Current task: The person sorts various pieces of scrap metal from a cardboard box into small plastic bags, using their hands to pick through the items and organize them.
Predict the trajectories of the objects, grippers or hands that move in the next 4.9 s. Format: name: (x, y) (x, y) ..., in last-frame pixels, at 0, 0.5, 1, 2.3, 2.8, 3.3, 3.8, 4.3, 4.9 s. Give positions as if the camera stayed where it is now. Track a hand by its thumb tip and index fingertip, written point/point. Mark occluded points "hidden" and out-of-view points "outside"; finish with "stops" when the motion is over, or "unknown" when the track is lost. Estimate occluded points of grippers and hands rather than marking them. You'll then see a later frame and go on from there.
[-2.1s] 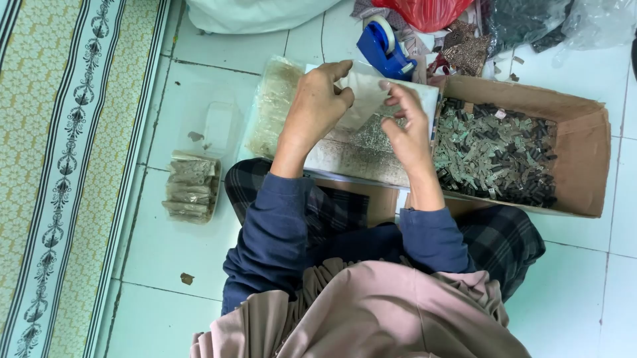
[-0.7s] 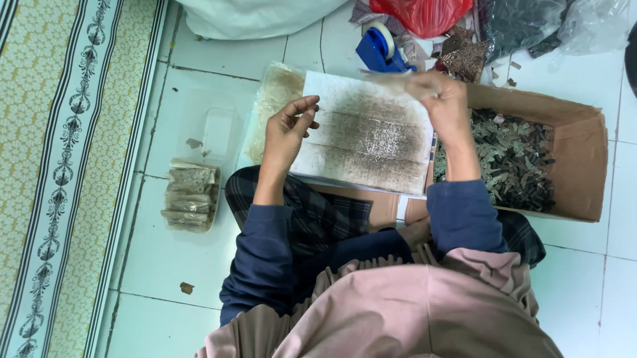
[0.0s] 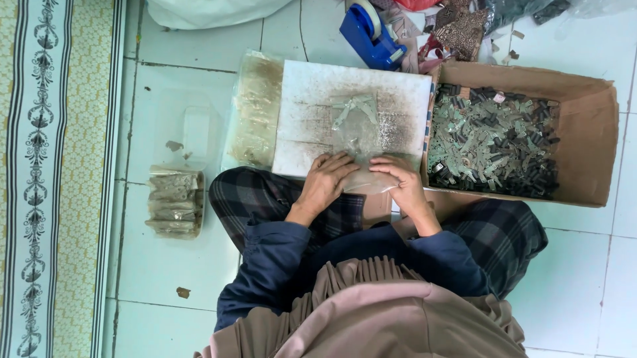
small clear plastic bag of metal pieces: (357, 141) (355, 126) (354, 123) (359, 125) (359, 123) (361, 122) (359, 120) (358, 118) (356, 111)
left hand: (351, 175)/(359, 166) (338, 149)/(335, 134) (367, 167)/(360, 136) (346, 138)/(342, 134) (360, 147)/(363, 133) (357, 143)/(355, 139) (343, 135)/(347, 130) (345, 133)/(342, 130) (342, 123)/(348, 117)
right hand: (375, 173)/(369, 166) (369, 145)/(381, 124) (362, 151)/(366, 135) (380, 142)/(384, 131) (383, 141)/(374, 135) (375, 141)/(375, 138) (377, 134)/(376, 131) (375, 127)/(377, 125) (377, 105)/(384, 102)

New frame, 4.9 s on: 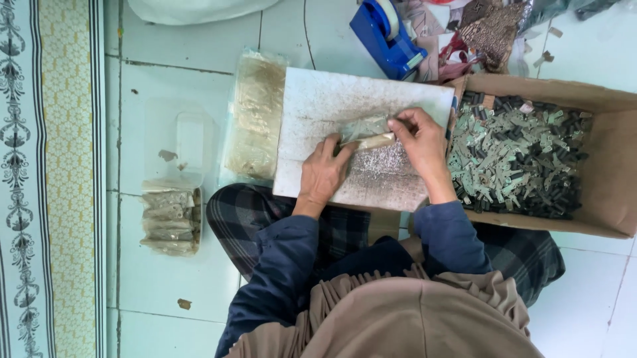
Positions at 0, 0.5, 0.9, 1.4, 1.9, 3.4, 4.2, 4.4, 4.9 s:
small clear plastic bag of metal pieces: (365, 132) (364, 130) (365, 133) (364, 133) (364, 134) (352, 153) (155, 239) (161, 239) (141, 234)
left hand: (349, 149)/(355, 143) (348, 149)/(352, 143) (347, 150)/(351, 144) (345, 149)/(352, 143) (345, 149)/(351, 144) (341, 158)/(344, 151) (148, 224)/(129, 212) (154, 219)/(139, 207) (227, 180)/(209, 165)
right hand: (388, 124)/(397, 121) (404, 51)/(410, 51) (406, 56)/(409, 53) (423, 72)/(427, 72) (422, 67)/(430, 69) (365, 135)/(379, 132) (179, 237)/(170, 225) (180, 240)/(169, 229) (268, 198)/(261, 182)

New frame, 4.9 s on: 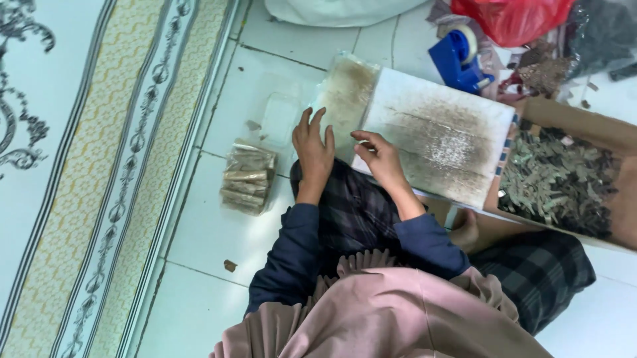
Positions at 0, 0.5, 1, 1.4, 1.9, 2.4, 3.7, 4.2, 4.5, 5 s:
brown patterned cloth: (543, 72) (543, 72) (531, 56) (534, 56) (472, 126) (455, 128) (448, 138) (460, 148) (427, 147) (480, 91)
left hand: (330, 125)/(323, 107) (463, 140)/(474, 124) (484, 131)/(495, 120) (475, 124)/(481, 115) (518, 131)/(516, 131) (473, 142)/(484, 145) (474, 152)/(464, 161) (512, 165)/(501, 169) (454, 151)/(453, 160) (500, 167)/(495, 143)
right hand: (357, 149)/(355, 134) (497, 152)/(500, 142) (553, 62)/(553, 65) (580, 38)/(566, 56) (506, 137)/(499, 121) (542, 160)/(528, 117) (551, 187)/(493, 159) (515, 176)/(509, 160) (455, 190)/(470, 162) (512, 120)/(520, 111)

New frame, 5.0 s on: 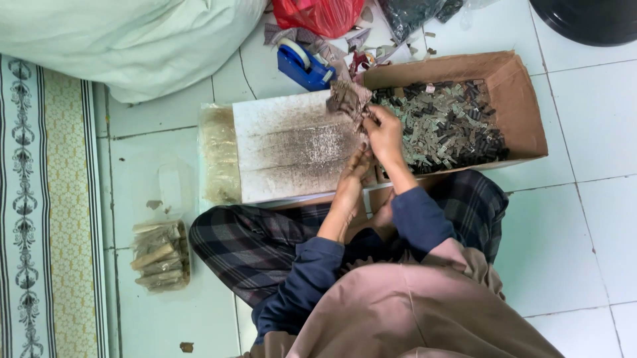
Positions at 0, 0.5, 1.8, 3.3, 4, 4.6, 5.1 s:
brown patterned cloth: (349, 100) (371, 63) stops
small bunch of curved metal plates: hidden (420, 54) (412, 137) (378, 138) (272, 125) (277, 152) (288, 153)
left hand: (368, 162)/(360, 143) (368, 145)/(372, 126) (393, 141)/(402, 129) (370, 147)/(372, 132) (272, 138)/(270, 123) (271, 155)/(269, 146) (288, 146)/(287, 132)
right hand: (363, 120)/(363, 110) (419, 62)/(424, 42) (415, 137)/(414, 139) (385, 154)/(380, 145) (280, 136)/(274, 130) (289, 158)/(287, 153) (311, 144)/(308, 137)

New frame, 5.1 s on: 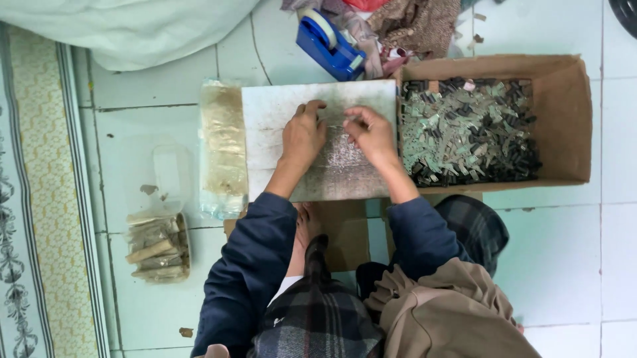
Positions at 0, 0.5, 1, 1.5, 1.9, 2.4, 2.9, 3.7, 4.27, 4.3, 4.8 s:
small bunch of curved metal plates: (320, 130) (336, 133) (336, 133) (336, 133) (336, 133) (327, 134) (337, 133) stops
flat silver metal plate: hidden hidden hidden (464, 137) (399, 124) (341, 129) (350, 134) stops
left hand: (322, 123)/(322, 106) (430, 154)/(433, 147) (434, 151)/(435, 148) (459, 146)/(463, 138) (393, 139)/(390, 132) (336, 150)/(329, 130) (336, 143)/(332, 123) (366, 122)/(368, 109) (409, 136)/(410, 142) (408, 138)/(409, 143) (424, 134)/(430, 133)
right hand: (349, 123)/(347, 113) (468, 149)/(468, 142) (455, 150)/(458, 148) (471, 139)/(470, 132) (398, 130)/(397, 121) (340, 129)/(340, 120) (350, 138)/(354, 118) (433, 102)/(427, 91) (433, 140)/(431, 136) (430, 142)/(429, 137) (434, 143)/(436, 141)

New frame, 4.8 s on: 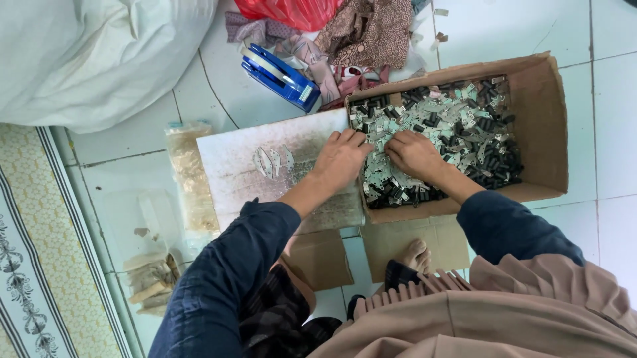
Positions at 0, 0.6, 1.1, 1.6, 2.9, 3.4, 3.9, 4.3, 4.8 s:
flat silver metal plate: hidden (313, 168) (310, 159) hidden (301, 151) stops
left hand: (361, 151)/(369, 148) (253, 172)/(261, 163) (281, 210)/(275, 180) (285, 211)/(280, 178) (415, 135)/(428, 115) (415, 144)/(418, 136) (417, 157)/(414, 154) (416, 165)/(414, 159) (386, 160)/(389, 152)
right hand: (387, 150)/(390, 146) (319, 171)/(317, 173) (298, 161)/(306, 164) (289, 205)/(277, 171) (441, 125)/(443, 105) (430, 144)/(432, 138) (440, 147)/(439, 147) (446, 147)/(443, 139) (406, 141)/(403, 129)

